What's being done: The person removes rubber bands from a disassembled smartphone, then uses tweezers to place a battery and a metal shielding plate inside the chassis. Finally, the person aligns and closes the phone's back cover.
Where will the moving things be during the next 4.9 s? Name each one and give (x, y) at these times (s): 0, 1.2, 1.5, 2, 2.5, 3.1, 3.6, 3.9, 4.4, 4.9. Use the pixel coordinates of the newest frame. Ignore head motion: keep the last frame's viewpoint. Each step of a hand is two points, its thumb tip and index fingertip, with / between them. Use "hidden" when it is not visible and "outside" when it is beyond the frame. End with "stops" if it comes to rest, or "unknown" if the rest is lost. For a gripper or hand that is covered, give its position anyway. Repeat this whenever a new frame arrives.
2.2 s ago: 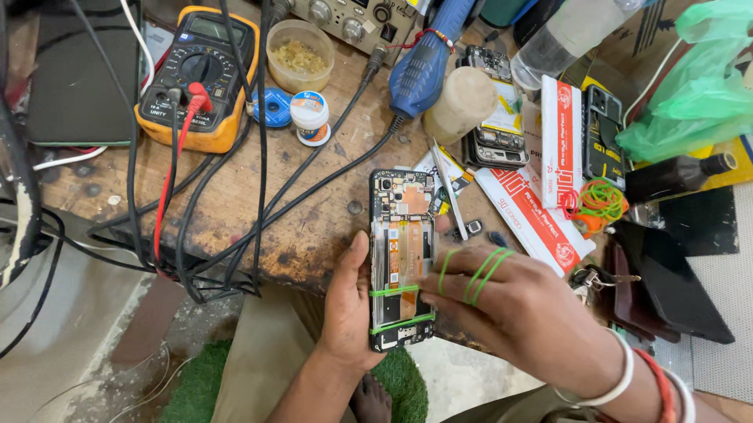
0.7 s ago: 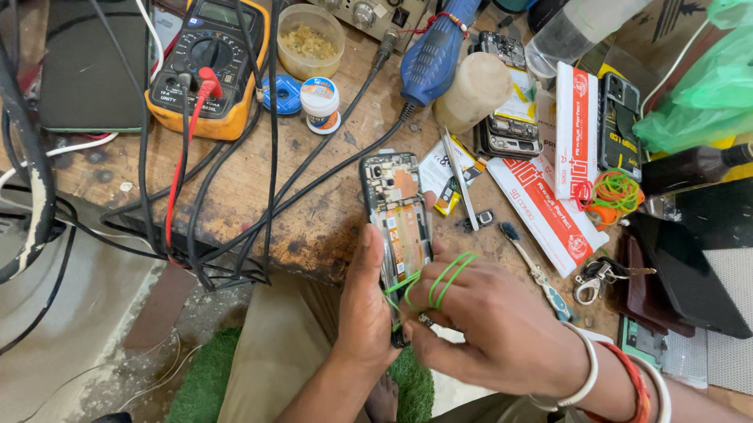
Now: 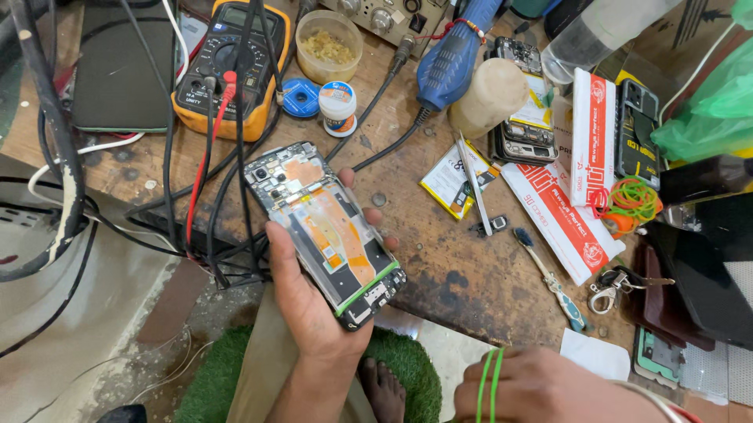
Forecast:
disassembled smartphone chassis: (325, 234) (392, 232) (390, 234) (393, 236) (393, 236) (394, 239) (414, 232) (433, 217) (456, 212) (420, 210)
green rubber band: (367, 289) (419, 295) (416, 297) (417, 298) (417, 299) (417, 302) (416, 297) (427, 286) (445, 282) (434, 277)
bunch of green rubber bands: (489, 383) (687, 211) (578, 285) hidden hidden hidden hidden hidden hidden hidden
left hand: (268, 228)/(316, 170) (347, 219)/(395, 176) (343, 218)/(394, 174) (346, 220)/(398, 177) (348, 221)/(399, 177) (347, 222)/(401, 182) (376, 207)/(431, 185) (401, 194)/(454, 174) (424, 187)/(470, 170) (376, 188)/(427, 159)
right hand: outside/(481, 417) (662, 239)/(616, 210) (566, 317)/(562, 306) (620, 231)/(599, 214) (706, 189)/(726, 175) (698, 190)/(714, 162) (459, 313)/(443, 286) (459, 299)/(454, 275) (472, 286)/(467, 269) (479, 304)/(481, 289)

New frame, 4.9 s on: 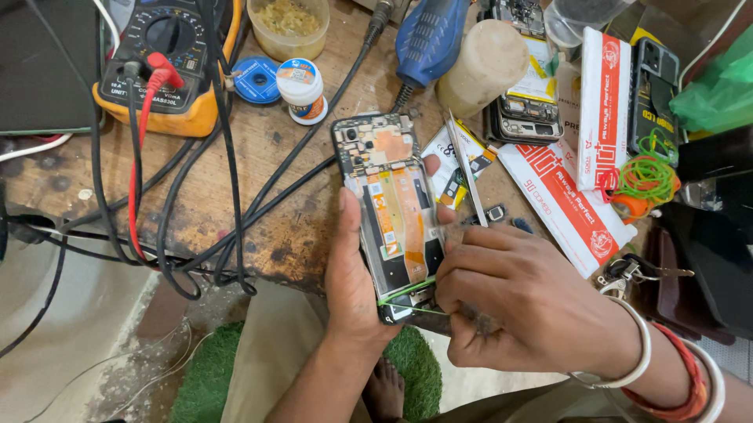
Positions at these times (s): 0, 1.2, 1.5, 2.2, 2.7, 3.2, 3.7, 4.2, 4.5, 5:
disassembled smartphone chassis: (391, 216) (380, 207) (384, 207) (384, 213) (383, 212) (385, 212) (381, 213) (381, 217) (381, 218) (373, 218)
white and yellow phone battery: (459, 162) (459, 162) (459, 162) (459, 162) (459, 162) (459, 162) (459, 162) (461, 158) (499, 158) (439, 153)
metal tweezers: (467, 169) (467, 169) (467, 169) (467, 169) (487, 176) (493, 208) stops
green rubber band: (409, 296) (718, 227) (749, 214) hidden hidden hidden hidden hidden hidden hidden
orange flex cable: hidden hidden hidden hidden hidden (478, 129) (489, 143) (484, 161) (479, 176) (469, 211)
left hand: (334, 196)/(398, 151) (326, 204)/(382, 141) (350, 212)/(382, 142) (382, 236)/(382, 144) (375, 234)/(380, 146) (377, 236)/(382, 148) (372, 234)/(381, 149) (373, 238)/(382, 149) (367, 242)/(383, 149) (354, 253)/(383, 154)
right hand: (462, 325)/(463, 311) (735, 225)/(752, 233) outside (552, 194)/(559, 174) (501, 210)/(512, 190) (522, 172)/(516, 149) (504, 178)/(514, 167) (505, 180)/(500, 165) (524, 150)/(514, 160) (479, 183)/(473, 158)

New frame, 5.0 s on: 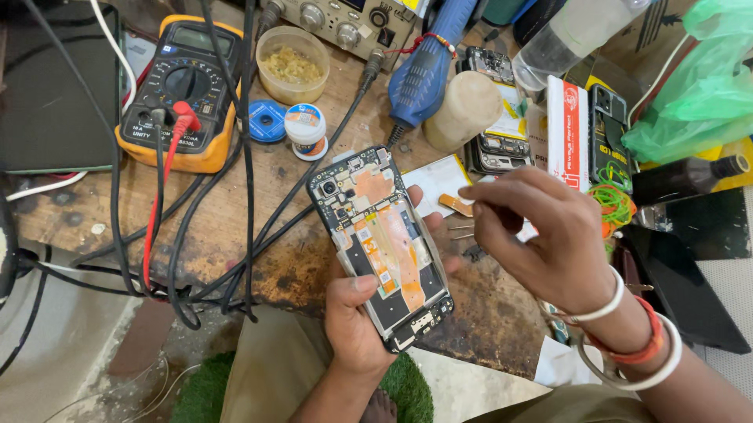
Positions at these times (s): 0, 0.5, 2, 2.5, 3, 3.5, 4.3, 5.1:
disassembled smartphone chassis: (380, 247) (374, 251) (372, 250) (372, 253) (390, 253) (358, 256) (360, 254) (370, 255)
white and yellow phone battery: (438, 186) (438, 186) (476, 217) (540, 187) (540, 198) (419, 241) (428, 250) (428, 250)
metal tweezers: (464, 233) (464, 233) (464, 233) (464, 233) (464, 233) (471, 236) (481, 241) (545, 217)
left hand: (367, 279)/(386, 189) (363, 280)/(371, 191) (361, 282)/(372, 189) (360, 285)/(373, 191) (400, 298)/(389, 198) (344, 302)/(363, 193) (344, 296)/(361, 192) (353, 290)/(369, 191)
right hand: (471, 215)/(465, 192) (424, 278)/(404, 251) (504, 231)/(500, 206) (589, 197)/(604, 176) (558, 215)/(547, 178) (441, 245)/(428, 220) (504, 251)/(498, 232) (544, 207)/(529, 188)

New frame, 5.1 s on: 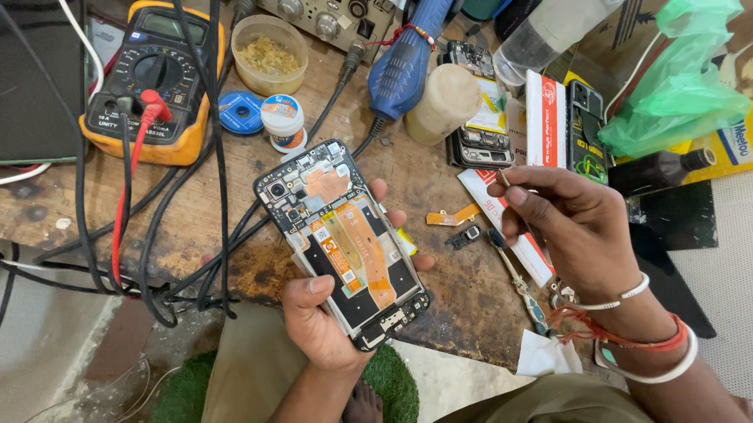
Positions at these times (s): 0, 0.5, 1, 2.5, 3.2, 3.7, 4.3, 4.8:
disassembled smartphone chassis: (342, 244) (346, 241) (343, 242) (330, 247) (330, 251) (332, 247) (340, 250) (357, 253)
metal tweezers: (518, 206) (530, 192) (524, 215) (333, 50) (354, 18) (416, 53) (514, 205) (488, 282)
left hand: (323, 279)/(344, 181) (327, 278)/(347, 181) (325, 277)/(347, 180) (305, 281)/(340, 184) (306, 289)/(335, 185) (310, 283)/(336, 182) (320, 287)/(349, 185) (333, 286)/(360, 186)
right hand: (519, 196)/(504, 178) (538, 188)/(520, 166) (528, 196)/(508, 171) (265, 93)/(253, 70) (286, 83)/(284, 67) (347, 60)/(312, 5) (523, 213)/(546, 227) (492, 287)/(471, 237)

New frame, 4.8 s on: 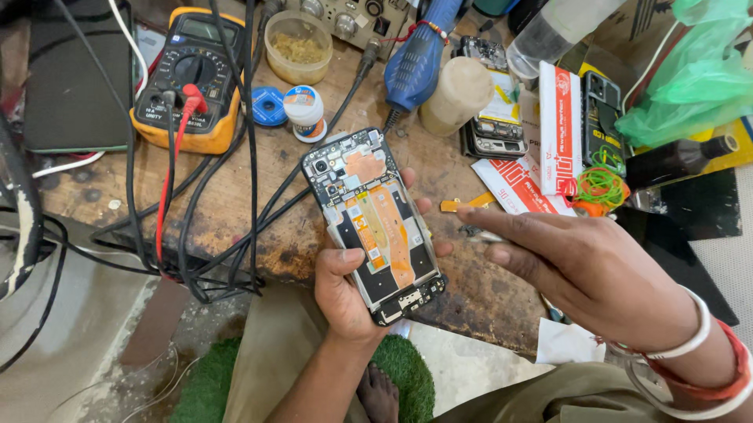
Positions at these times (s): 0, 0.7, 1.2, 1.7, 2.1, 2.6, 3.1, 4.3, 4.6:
disassembled smartphone chassis: (374, 226) (384, 225) (381, 222) (370, 225) (357, 219) (374, 222) (349, 226) (326, 227) (275, 222)
metal tweezers: (494, 239) (437, 260) (426, 262) (414, 265) (423, 254) (399, 291) (376, 313) (445, 178) (433, 168)
left hand: (352, 252)/(376, 166) (373, 261)/(391, 170) (367, 250)/(390, 169) (358, 253)/(376, 165) (350, 255)/(363, 161) (381, 256)/(378, 169) (334, 250)/(357, 166) (318, 266)/(323, 168) (276, 266)/(274, 166)
right hand: (501, 258)/(481, 212) (481, 288)/(463, 265) (468, 298)/(449, 274) (460, 294)/(445, 280) (463, 289)/(449, 264) (432, 318)/(414, 282) (416, 321)/(406, 293) (475, 205)/(464, 169) (409, 231)/(422, 186)

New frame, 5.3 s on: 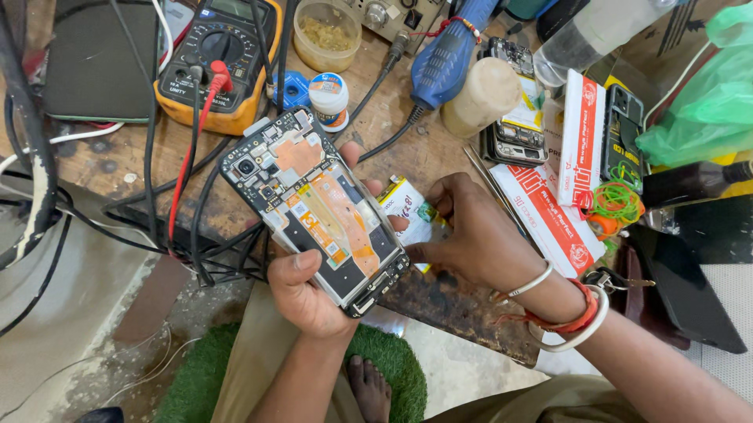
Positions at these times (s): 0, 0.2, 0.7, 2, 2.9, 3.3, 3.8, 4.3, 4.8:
disassembled smartphone chassis: (315, 211) (315, 214) (329, 214) (337, 213) (384, 220) (412, 228) (414, 227) (379, 216) (345, 202)
white and yellow phone battery: (414, 221) (420, 223) (457, 187) (351, 233) (391, 244) (409, 249) (414, 248) (392, 234) (364, 218)
left hand: (309, 260)/(314, 148) (307, 261)/(313, 149) (318, 250)/(329, 147) (339, 252)/(330, 154) (385, 243)/(371, 172) (405, 247)/(392, 171) (408, 247)/(393, 171) (392, 237)/(361, 170) (381, 235)/(312, 177)
right hand: (412, 256)/(436, 203) (415, 252)/(435, 202) (485, 189)/(470, 181) (397, 256)/(405, 205) (449, 195)/(442, 152) (455, 199)/(445, 170) (452, 197)/(445, 170) (467, 206)/(446, 195) (418, 236)/(422, 212)

